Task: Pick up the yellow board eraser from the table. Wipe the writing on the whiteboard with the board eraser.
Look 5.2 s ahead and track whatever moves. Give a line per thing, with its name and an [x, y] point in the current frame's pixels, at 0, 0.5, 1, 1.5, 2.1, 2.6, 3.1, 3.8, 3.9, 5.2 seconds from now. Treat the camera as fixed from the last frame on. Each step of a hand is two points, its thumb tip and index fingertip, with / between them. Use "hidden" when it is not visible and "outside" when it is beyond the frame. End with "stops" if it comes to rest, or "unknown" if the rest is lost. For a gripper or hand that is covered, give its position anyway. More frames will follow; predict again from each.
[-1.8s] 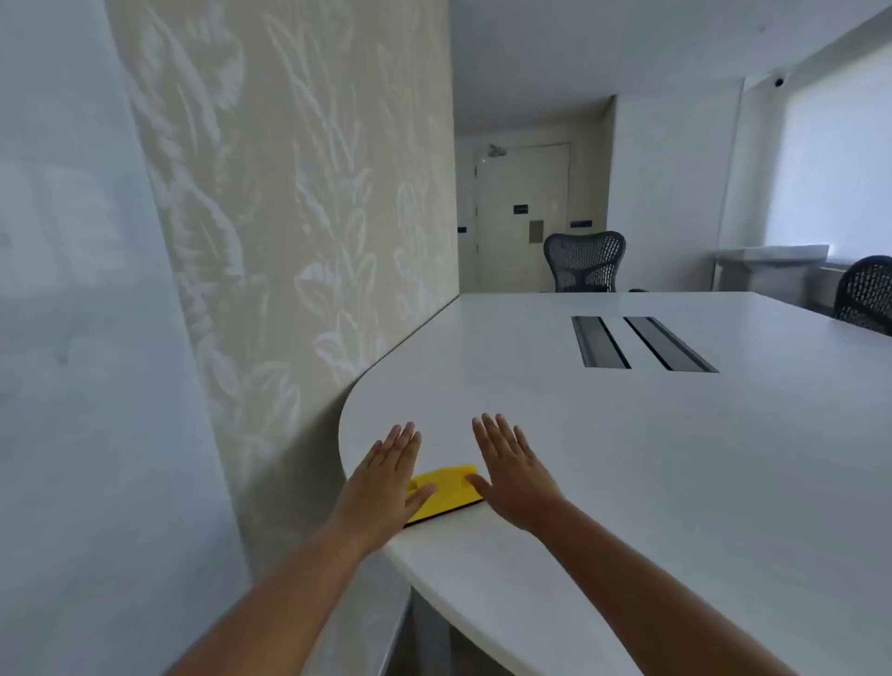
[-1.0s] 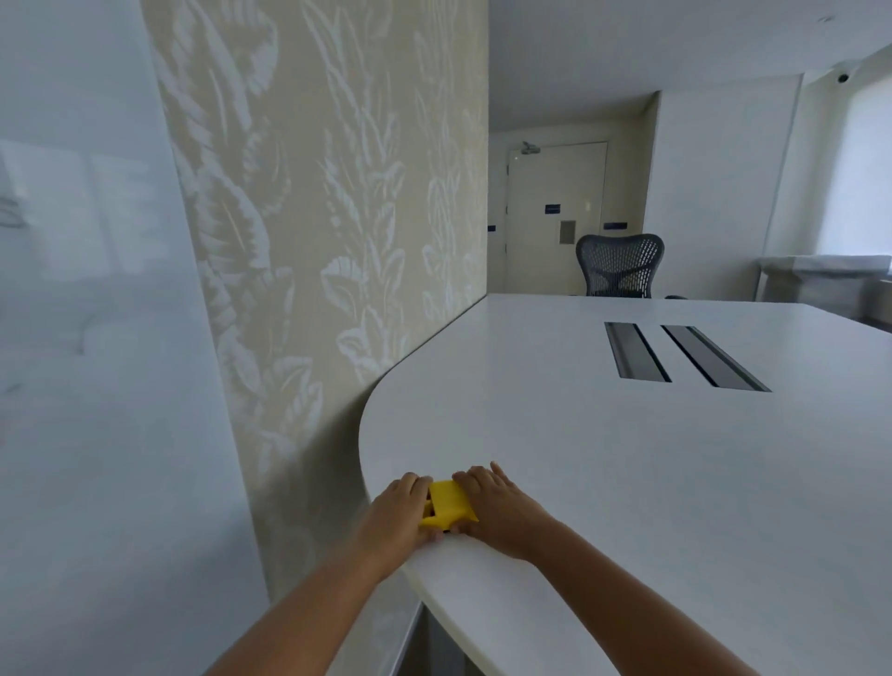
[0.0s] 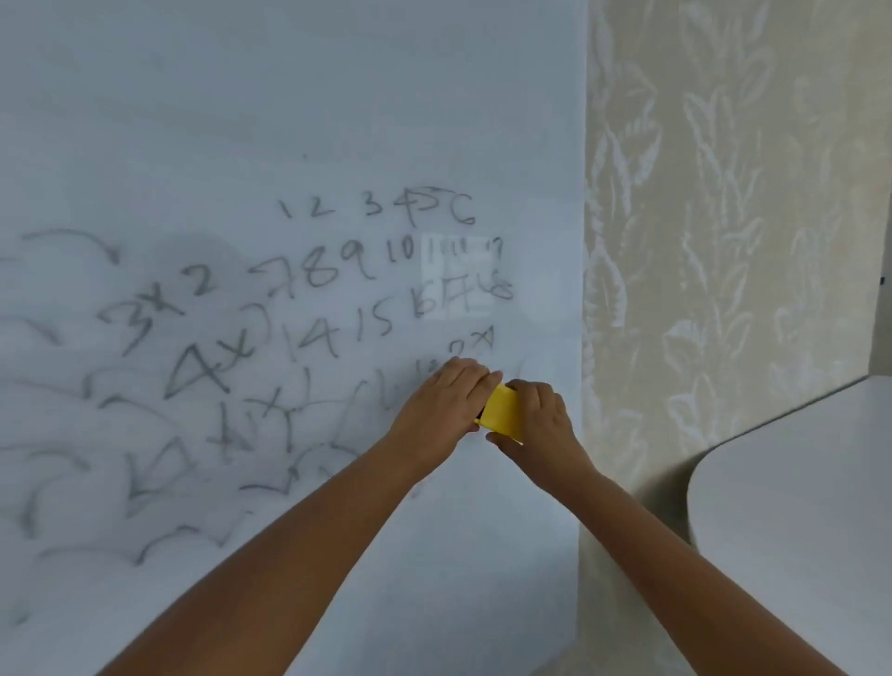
yellow board eraser: [498, 410] [250, 359] [118, 242] outside [24, 248] outside outside [40, 443] outside [137, 550]
left hand: [468, 434]/[486, 379] [232, 375]/[213, 305] outside outside outside outside outside outside outside outside
right hand: [487, 436]/[509, 383] [249, 391]/[267, 325] [128, 288]/[122, 216] [31, 352]/outside [34, 309]/[41, 226] outside [10, 472]/outside [50, 508]/[19, 425] [4, 529]/outside [136, 569]/[127, 544]

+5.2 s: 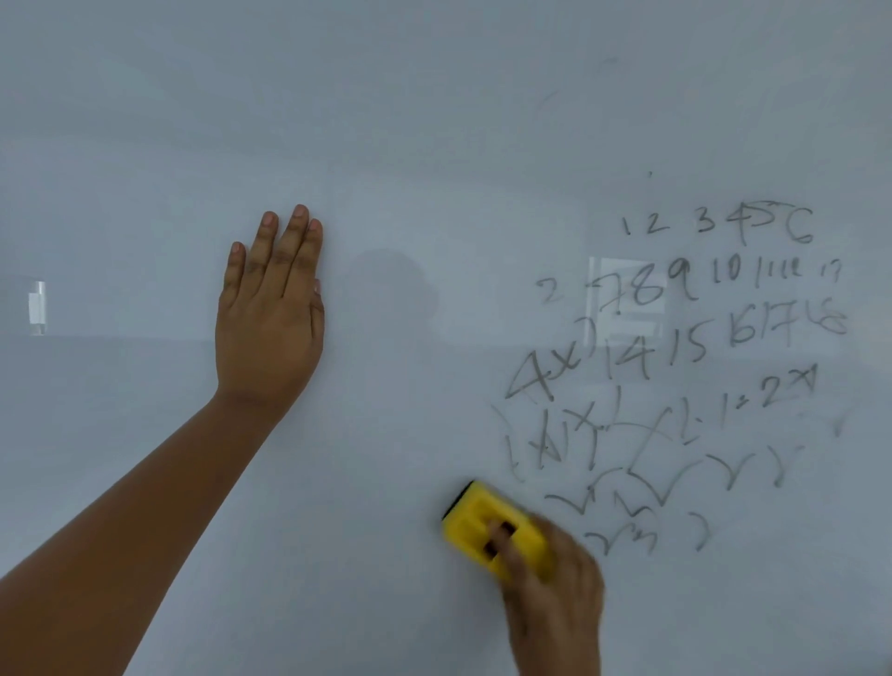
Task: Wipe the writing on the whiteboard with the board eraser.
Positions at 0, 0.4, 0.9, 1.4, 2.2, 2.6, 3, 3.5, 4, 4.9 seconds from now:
yellow board eraser: [498, 534] [560, 518] [619, 493] [679, 497] [641, 406] [590, 407] [614, 354] [576, 310] [576, 304] [701, 242]
left hand: [303, 273]/[303, 217] [301, 275]/[302, 219] [373, 318]/[373, 263] [374, 318]/[376, 262] [373, 318]/[375, 262] [373, 320]/[374, 265] [373, 323]/[375, 266] [373, 323]/[374, 266] [371, 328]/[374, 274] [498, 305]/[498, 245]
right hand: [497, 552]/[485, 525] [561, 536]/[553, 503] [605, 513]/[619, 474] [656, 518]/[687, 482] [610, 434]/[653, 381] [571, 448]/[595, 385] [599, 394]/[639, 333] [561, 354]/[583, 288] [569, 348]/[582, 283] [688, 275]/[728, 213]

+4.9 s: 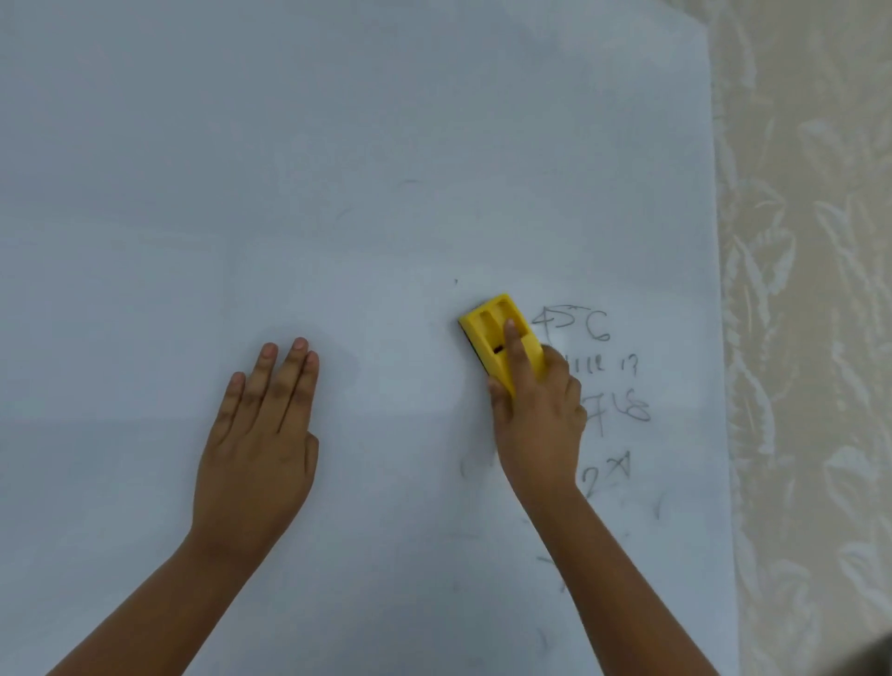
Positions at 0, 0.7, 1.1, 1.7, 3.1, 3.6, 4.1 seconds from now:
yellow board eraser: [503, 346] [582, 345] [540, 361] [629, 326] [554, 414] [532, 443] [607, 481]
right hand: [497, 376]/[521, 321] [571, 369]/[601, 317] [537, 393]/[554, 334] [615, 346]/[649, 301] [541, 446]/[571, 393] [518, 480]/[547, 422] [586, 508]/[621, 462]

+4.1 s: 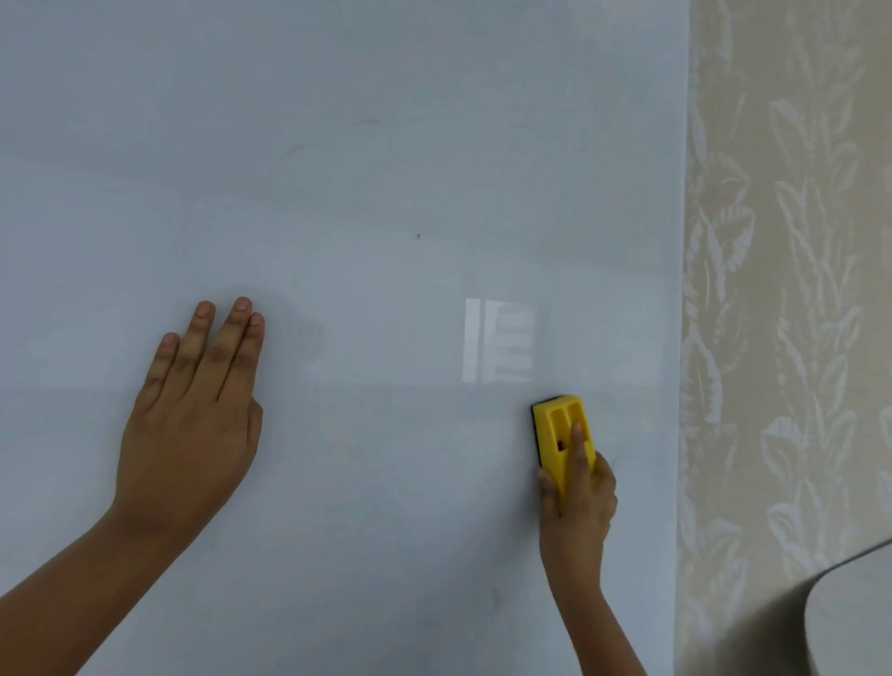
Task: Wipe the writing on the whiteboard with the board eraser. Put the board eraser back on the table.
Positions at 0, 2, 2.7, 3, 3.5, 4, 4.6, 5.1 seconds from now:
yellow board eraser: [564, 445] [576, 554] [598, 403] [573, 342] [435, 287] [315, 366] [277, 497] [309, 597]
left hand: [236, 381]/[240, 312] [232, 382]/[237, 312] [234, 387]/[240, 316] [239, 393]/[241, 320] [97, 470]/[97, 390] [92, 473]/[90, 391] [84, 474]/[89, 396] [226, 599]/[279, 521]
right hand: [543, 471]/[579, 426] [563, 553]/[599, 512] [575, 419]/[620, 384] [550, 359]/[597, 322] [419, 323]/[452, 262] [307, 417]/[320, 346] [266, 550]/[287, 479] [307, 622]/[309, 570]

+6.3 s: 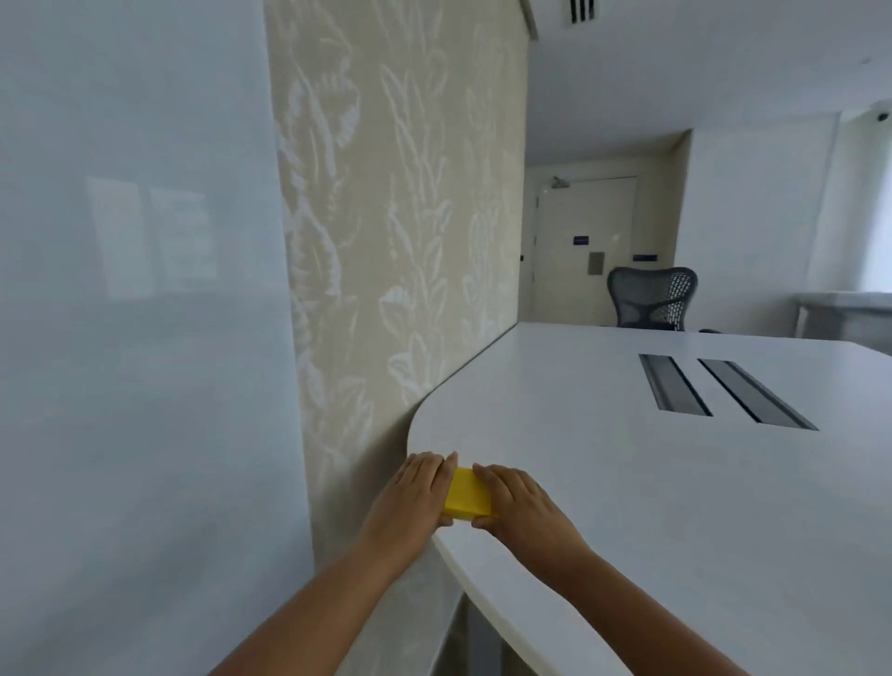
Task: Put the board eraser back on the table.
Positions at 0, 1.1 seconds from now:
yellow board eraser: [467, 495] [558, 535]
left hand: [449, 544]/[447, 466] [561, 537]/[533, 482]
right hand: [469, 518]/[475, 458] [566, 545]/[568, 502]

